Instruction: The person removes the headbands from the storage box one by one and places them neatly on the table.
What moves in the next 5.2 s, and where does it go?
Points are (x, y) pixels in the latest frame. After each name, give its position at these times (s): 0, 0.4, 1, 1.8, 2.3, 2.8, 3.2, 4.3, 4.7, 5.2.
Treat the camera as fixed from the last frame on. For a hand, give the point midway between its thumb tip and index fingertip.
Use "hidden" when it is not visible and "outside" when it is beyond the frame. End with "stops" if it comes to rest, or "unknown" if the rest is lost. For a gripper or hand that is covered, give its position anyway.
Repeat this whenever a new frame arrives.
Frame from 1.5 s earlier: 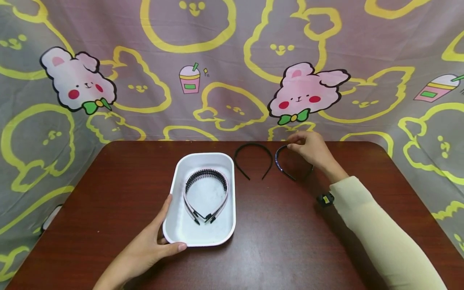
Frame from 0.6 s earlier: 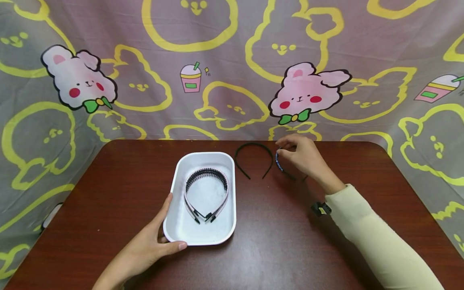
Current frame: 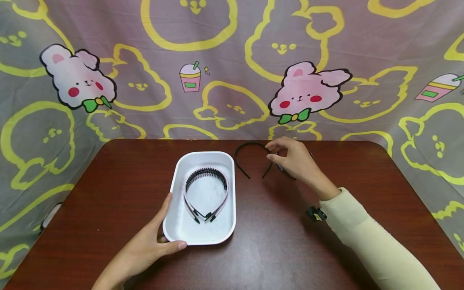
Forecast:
right hand: (267, 153) (260, 156) (246, 162) (227, 168) (220, 167) (212, 166) stops

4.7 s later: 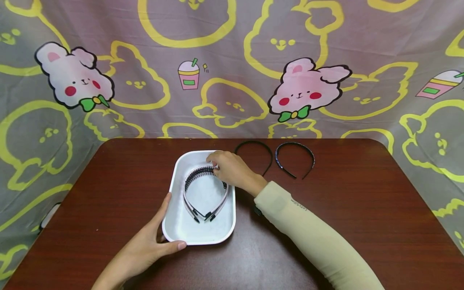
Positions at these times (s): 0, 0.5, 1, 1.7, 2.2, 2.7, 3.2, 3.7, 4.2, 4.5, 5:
pink toothed headband: (206, 191) (206, 189) (206, 189) (208, 186) (216, 182) (231, 179) (254, 174) (278, 169) (302, 165) (312, 164) (321, 162)
right hand: (209, 166) (209, 166) (208, 164) (209, 159) (217, 156) (231, 154) (254, 150) (280, 146) (302, 143) (312, 142) (320, 141)

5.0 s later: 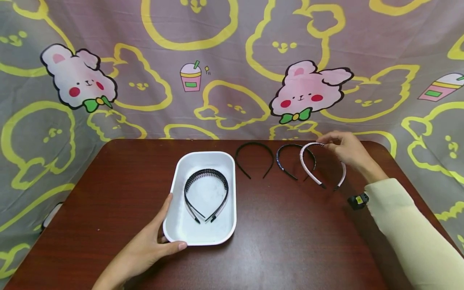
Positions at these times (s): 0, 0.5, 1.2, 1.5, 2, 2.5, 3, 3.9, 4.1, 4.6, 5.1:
pink toothed headband: (323, 164) (331, 165) (340, 165) stops
right hand: (322, 143) (330, 144) (339, 145) (341, 146) (342, 146) (340, 146) (341, 146) (342, 143) (339, 143) (331, 142) (320, 144)

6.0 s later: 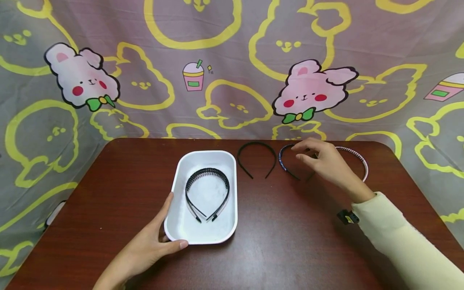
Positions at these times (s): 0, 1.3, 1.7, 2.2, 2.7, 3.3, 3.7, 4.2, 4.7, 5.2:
right hand: (295, 153) (244, 164) (233, 166) (220, 165) (212, 165) (207, 166) stops

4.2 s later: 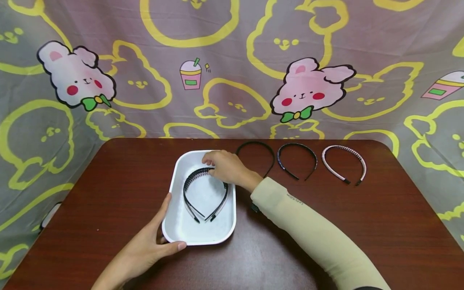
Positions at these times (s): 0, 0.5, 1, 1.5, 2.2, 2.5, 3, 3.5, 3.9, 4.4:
black toothed headband: (206, 193) (206, 193) (206, 193) (206, 192) (205, 190) (203, 188) (208, 182) (217, 178) (229, 179) (243, 182)
right hand: (204, 168) (205, 168) (206, 167) (204, 167) (204, 167) (203, 164) (209, 157) (218, 153) (229, 153) (242, 156)

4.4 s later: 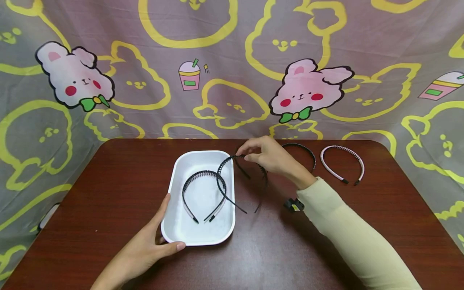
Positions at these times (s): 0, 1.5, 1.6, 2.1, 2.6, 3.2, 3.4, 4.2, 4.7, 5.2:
black toothed headband: (242, 183) (258, 201) (258, 201) (259, 204) stops
right hand: (241, 156) (261, 178) (261, 179) (261, 182) (262, 182) (261, 182) (262, 182) (260, 179) (258, 176) (250, 174)

